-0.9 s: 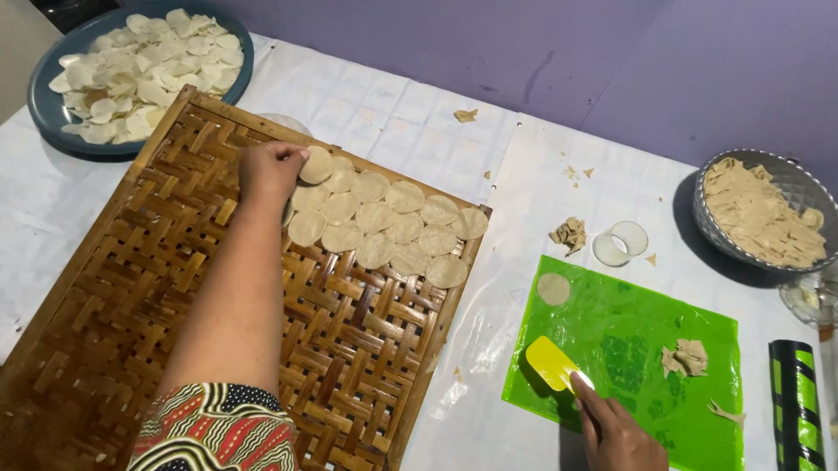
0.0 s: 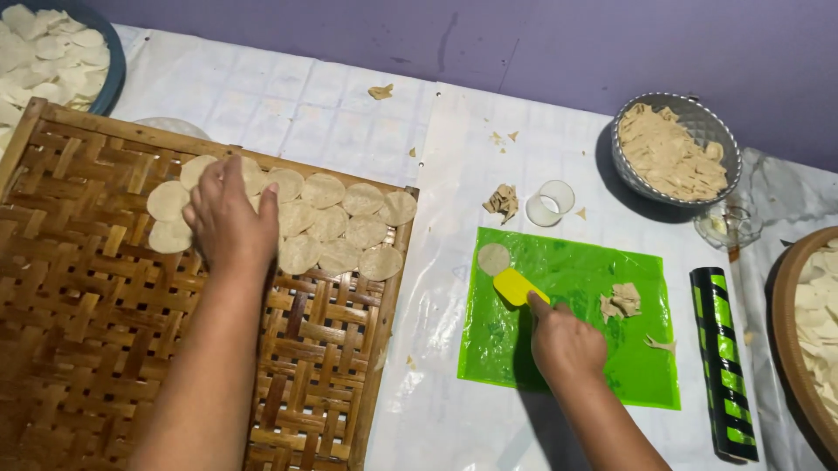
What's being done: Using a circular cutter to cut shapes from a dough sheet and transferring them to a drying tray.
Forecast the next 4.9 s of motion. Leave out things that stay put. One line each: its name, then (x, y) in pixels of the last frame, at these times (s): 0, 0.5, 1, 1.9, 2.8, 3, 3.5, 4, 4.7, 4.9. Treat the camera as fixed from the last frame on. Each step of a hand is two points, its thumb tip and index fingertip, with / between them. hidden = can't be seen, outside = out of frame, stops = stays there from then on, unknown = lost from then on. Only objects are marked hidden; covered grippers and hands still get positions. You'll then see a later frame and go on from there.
yellow spatula: (522, 293) (535, 286) (512, 343) (478, 347) (625, 370) (688, 365) (731, 303) (807, 285) (800, 337) (800, 337)
green and black rolling pin: (723, 362) (723, 362) (723, 362) (723, 362) (723, 362) (723, 362) (723, 362) (723, 362) outside outside
round dough disc: (494, 258) (495, 259) (458, 293) (148, 231) (114, 214) (147, 209) (250, 193) hidden hidden hidden
pale lump of dough scraps: (622, 302) (622, 302) (622, 302) (622, 302) (622, 302) (622, 302) (616, 297) (608, 286) (658, 290) (697, 284)
brownish clump of dough scraps: (501, 201) (501, 201) (501, 201) (501, 201) (501, 201) (501, 201) (549, 204) (542, 220) hidden hidden
left hand: (272, 189)/(236, 158) (411, 277)/(409, 252) (435, 282)/(448, 282) (119, 230)/(123, 222) (110, 211)/(78, 218) (195, 199)/(152, 159) (555, 230)/(545, 194) (574, 225)/(559, 203) (622, 308)/(607, 263) (580, 281)/(564, 237)
right hand: (547, 321)/(535, 297) (539, 304)/(532, 284) (529, 341)/(514, 313) (525, 355)/(516, 331) (612, 405)/(636, 368) (651, 387)/(678, 366) (656, 352)/(665, 311) (710, 351)/(723, 309) (736, 389)/(771, 371) (745, 383)/(769, 340)

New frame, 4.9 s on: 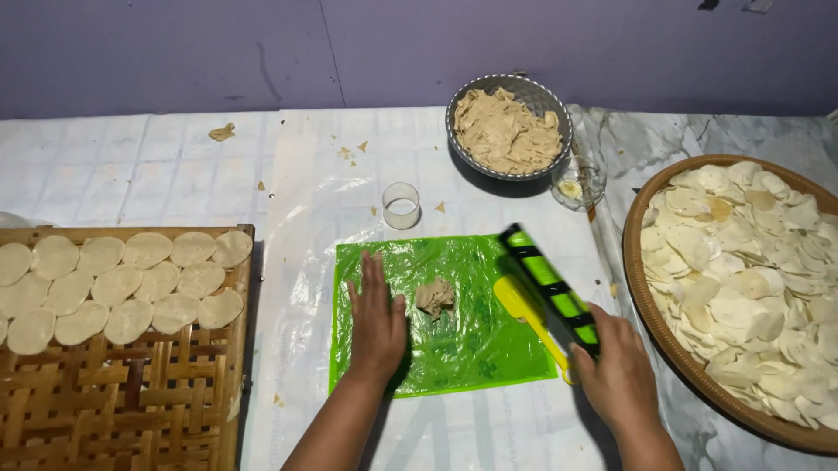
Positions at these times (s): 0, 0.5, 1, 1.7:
green and black rolling pin: (557, 298) (430, 280) (433, 287) (438, 281)
left hand: (396, 293)/(374, 254) (394, 266)/(393, 246) (396, 275)/(387, 246) (394, 241)/(366, 210)
right hand: (578, 351)/(591, 306) (447, 294)/(448, 258) (456, 294)/(473, 261) (462, 229)/(477, 208)

